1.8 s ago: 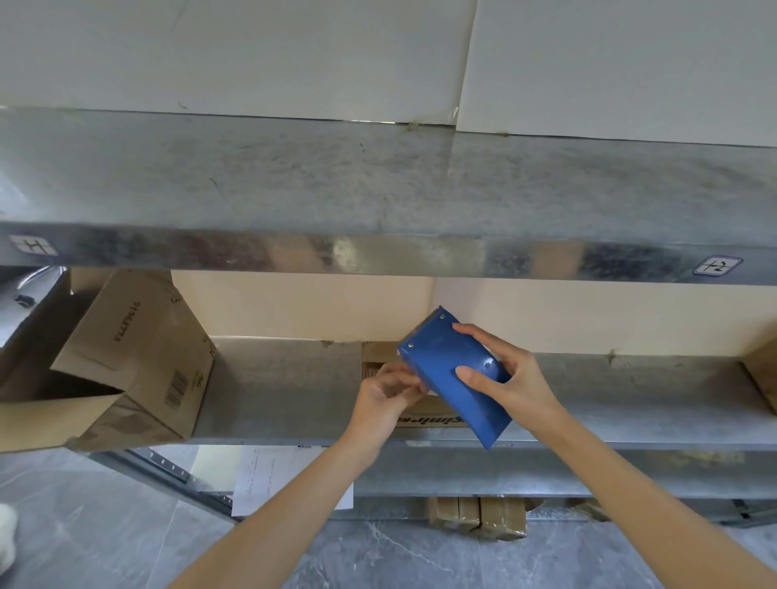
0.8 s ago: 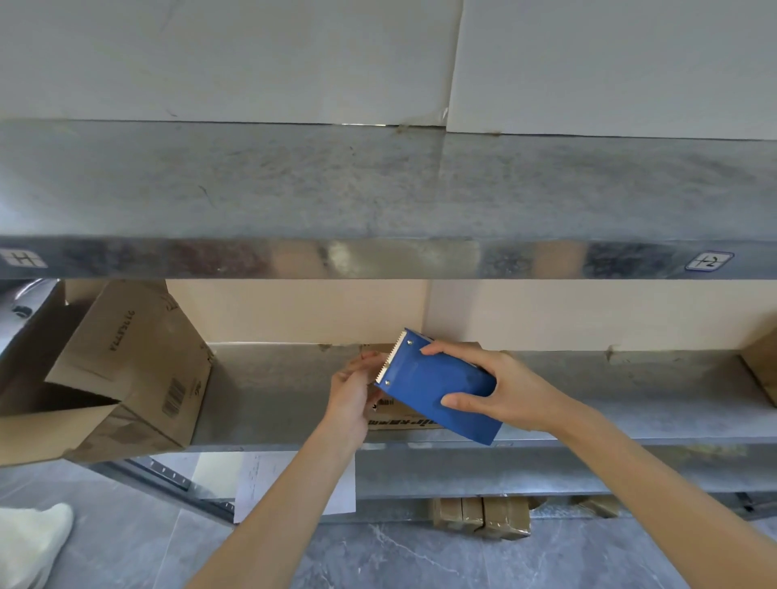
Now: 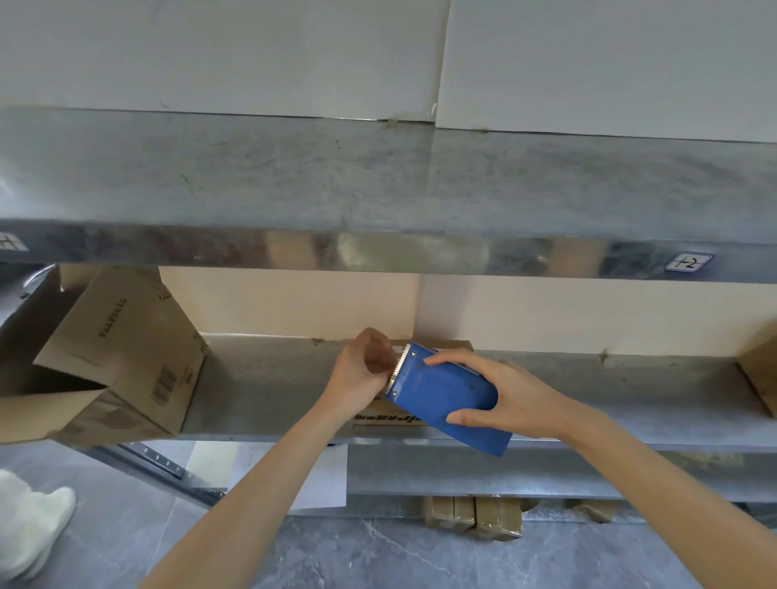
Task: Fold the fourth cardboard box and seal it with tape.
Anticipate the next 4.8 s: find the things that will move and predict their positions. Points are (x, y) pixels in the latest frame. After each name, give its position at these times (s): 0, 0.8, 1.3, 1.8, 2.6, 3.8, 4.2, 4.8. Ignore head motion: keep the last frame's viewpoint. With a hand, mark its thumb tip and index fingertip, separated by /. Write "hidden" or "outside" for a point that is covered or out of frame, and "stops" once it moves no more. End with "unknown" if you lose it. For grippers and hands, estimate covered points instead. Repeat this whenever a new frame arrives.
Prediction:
blue tape dispenser: (448, 398) (459, 403) (438, 401) (435, 392) (501, 377) (482, 361) stops
left hand: (389, 370)/(388, 356) (388, 375)/(397, 370) (375, 370)/(391, 364) (356, 378)/(378, 364) (349, 356)/(345, 354) (365, 386)/(344, 367) (340, 364)/(342, 373) (340, 371)/(341, 378)
right hand: (443, 413)/(426, 358) (458, 418)/(433, 372) (435, 416)/(410, 370) (434, 403)/(412, 357) (492, 388)/(469, 348) (463, 362)/(447, 341) (455, 361)/(439, 342) (457, 365)/(439, 343)

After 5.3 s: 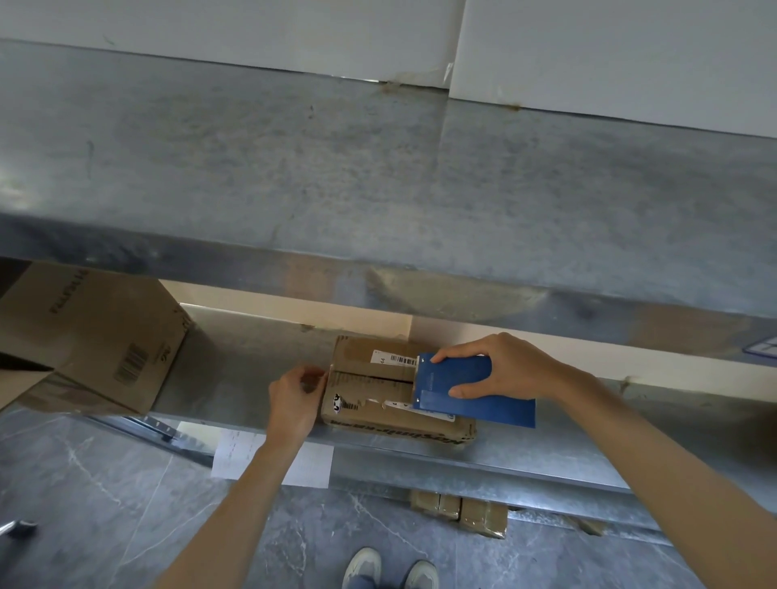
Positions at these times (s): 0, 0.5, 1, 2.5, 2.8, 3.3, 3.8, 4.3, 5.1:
blue tape dispenser: (472, 389) (474, 387) (471, 388) (571, 403) (552, 405) (522, 410) (507, 392) (508, 396) (516, 397)
left hand: (327, 372)/(324, 376) (339, 359)/(328, 343) (399, 427)/(377, 338) (396, 423)/(378, 341) (398, 423)/(378, 340) (401, 423)/(381, 340) (399, 424)/(380, 339) (395, 423)/(379, 340) (389, 436)/(379, 352)
right hand: (447, 390)/(433, 360) (447, 386)/(432, 354) (451, 389)/(435, 355) (550, 404)/(524, 368) (528, 404)/(504, 373) (494, 412)/(472, 378) (500, 394)/(494, 356) (502, 406)/(517, 346) (419, 396)/(416, 357)

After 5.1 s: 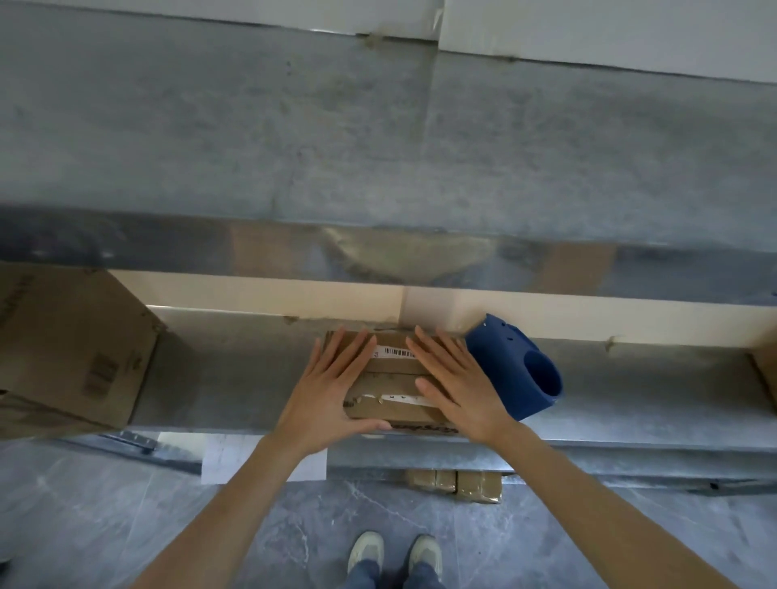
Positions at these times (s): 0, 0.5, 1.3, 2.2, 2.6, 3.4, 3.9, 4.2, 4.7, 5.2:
blue tape dispenser: (514, 368) (514, 368) (514, 368) (514, 368) (514, 368) (520, 372) (515, 367) (523, 360) (525, 403) (523, 436)
small cardboard box with white labels: (396, 380) (401, 379) (397, 399) (373, 387) (368, 399) (459, 436) stops
left hand: (392, 421)/(372, 337) (395, 421)/(372, 337) (390, 419)/(384, 351) (356, 398)/(340, 340) (340, 390)/(324, 354) (385, 417)/(343, 382) (390, 426)/(348, 397) (390, 422)/(357, 385) (416, 394)/(409, 360) (413, 423)/(441, 412)
right hand: (419, 377)/(410, 338) (416, 385)/(411, 339) (410, 398)/(394, 359) (421, 386)/(407, 353) (413, 391)/(404, 359) (506, 385)/(495, 340) (519, 376)/(487, 322) (507, 348)/(492, 312) (506, 413)/(480, 367) (511, 454)/(470, 424)

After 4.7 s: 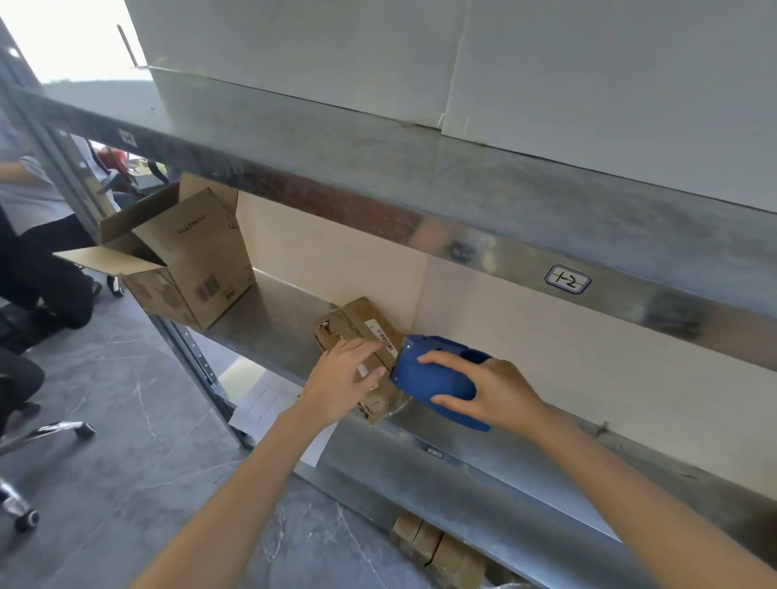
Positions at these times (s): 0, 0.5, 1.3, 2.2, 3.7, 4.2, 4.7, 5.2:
blue tape dispenser: (442, 379) (429, 399) (436, 406) (434, 393) (431, 404) (434, 409) (430, 410) (423, 410)
left hand: (380, 363)/(387, 339) (371, 385)/(392, 383) (387, 404)/(406, 389) (416, 402)/(416, 374) (411, 414)/(418, 393) (406, 417)/(420, 403) (404, 418)/(413, 401) (406, 411)/(411, 392)
right hand: (434, 394)/(426, 350) (424, 422)/(401, 385) (431, 420)/(420, 373) (432, 392)/(431, 353) (432, 401)/(426, 361) (436, 400)/(429, 360) (432, 405)/(426, 362) (427, 403)/(421, 360)

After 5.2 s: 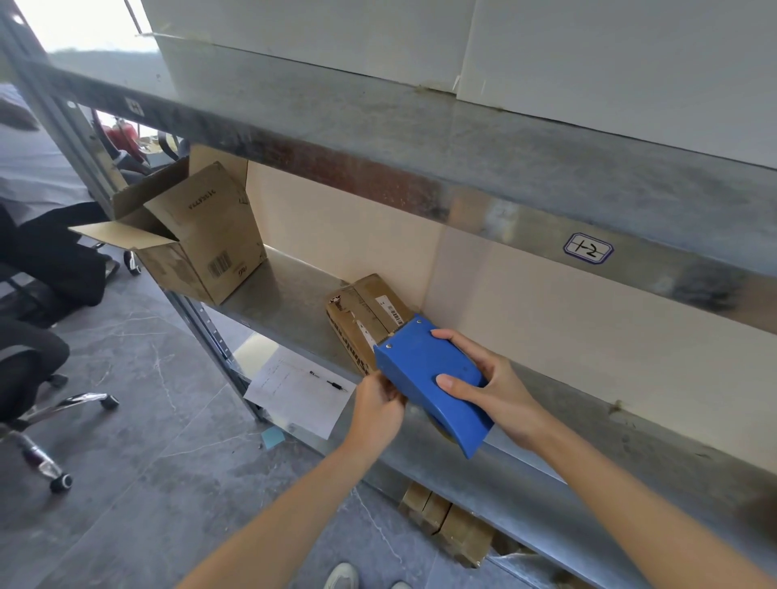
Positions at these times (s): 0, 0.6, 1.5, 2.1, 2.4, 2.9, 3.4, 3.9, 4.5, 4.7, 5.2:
blue tape dispenser: (433, 383) (446, 380) (440, 376) (437, 372) (442, 366) (439, 366) (440, 391) (447, 387) stops
left hand: (416, 385)/(421, 367) (418, 390)/(422, 372) (427, 395)/(428, 374) (414, 388)/(424, 372) (429, 401)/(423, 382) (423, 411)/(430, 407) (373, 380)/(374, 376) (376, 377)/(392, 354) (390, 378)/(399, 357) (388, 362)/(393, 354) (383, 358)/(378, 342)
right hand: (437, 377)/(432, 334) (448, 366)/(439, 329) (436, 366)/(434, 330) (438, 359)/(430, 324) (445, 352)/(436, 319) (441, 352)/(433, 320) (440, 381)/(426, 344) (441, 384)/(426, 346) (444, 394)/(431, 355) (443, 402)/(428, 359) (441, 395)/(424, 356)

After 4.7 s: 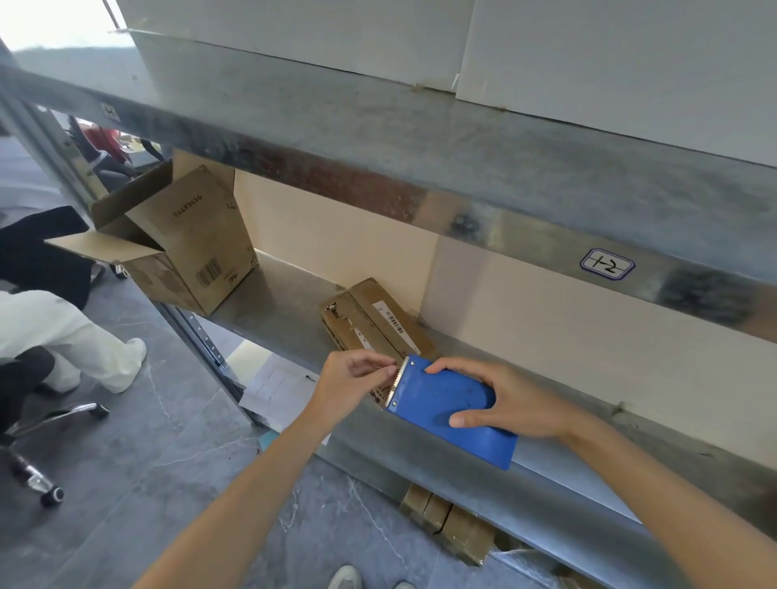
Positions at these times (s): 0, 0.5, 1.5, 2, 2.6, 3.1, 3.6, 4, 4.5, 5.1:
blue tape dispenser: (452, 408) (452, 407) (513, 409) (519, 406) (514, 405) (514, 401) (494, 393) (455, 381) (468, 394) (473, 387)
small cardboard box with white labels: (375, 336) (375, 336) (375, 336) (375, 336) (375, 336) (379, 339) (370, 338) (355, 339) stops
left hand: (389, 373)/(394, 365) (384, 369)/(378, 353) (370, 383)/(363, 365) (375, 388)/(374, 374) (378, 399)/(378, 379) (374, 388)/(378, 367) (375, 406)/(368, 373) (337, 405)/(338, 369) stops
right hand: (448, 417)/(431, 372) (446, 410)/(427, 370) (501, 410)/(483, 378) (505, 409)/(486, 377) (501, 406)/(482, 374) (500, 402)/(482, 370) (487, 397)/(464, 369) (450, 394)/(426, 365) (468, 403)/(443, 376) (460, 389)/(440, 360)

